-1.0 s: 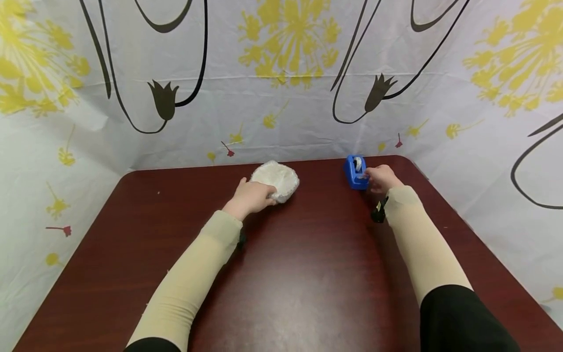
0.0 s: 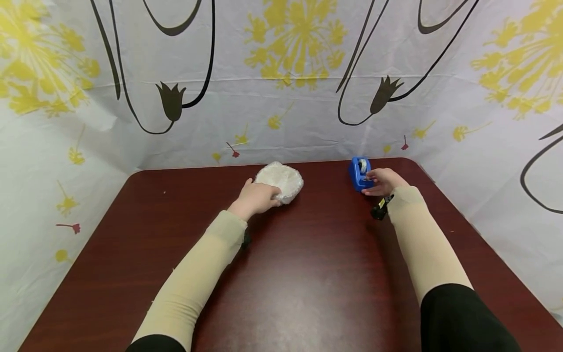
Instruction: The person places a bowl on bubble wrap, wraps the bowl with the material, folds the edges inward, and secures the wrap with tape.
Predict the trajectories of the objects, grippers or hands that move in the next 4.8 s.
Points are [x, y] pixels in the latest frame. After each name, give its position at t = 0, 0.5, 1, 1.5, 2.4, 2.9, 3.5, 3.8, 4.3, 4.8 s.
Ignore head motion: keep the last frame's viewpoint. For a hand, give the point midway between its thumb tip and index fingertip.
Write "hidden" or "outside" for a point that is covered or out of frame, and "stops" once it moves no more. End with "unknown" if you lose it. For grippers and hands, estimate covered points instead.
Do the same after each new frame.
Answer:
strip of clear tape: hidden hidden [368, 177] [369, 181] [367, 183] [368, 185] [368, 186] [368, 186] [368, 189] [333, 177]
right hand: [371, 176] [376, 174] [378, 176] [382, 180] [375, 183] [375, 187] [372, 192] [373, 193] [373, 195] [344, 176]

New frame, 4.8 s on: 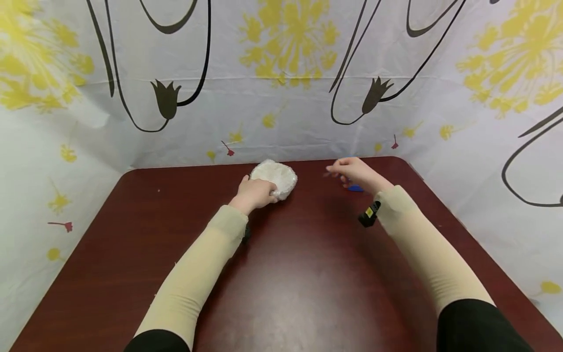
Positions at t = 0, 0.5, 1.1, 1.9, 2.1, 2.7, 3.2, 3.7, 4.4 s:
strip of clear tape: [326, 174] [280, 169] [274, 176] [275, 177] [276, 177] hidden hidden hidden hidden
left hand: [280, 200] [282, 197] [282, 196] [284, 194] [287, 190] [284, 186] [284, 192] stops
right hand: [337, 173] [290, 169] [285, 175] [288, 176] [286, 176] [285, 176] [286, 175] [281, 174] [292, 185]

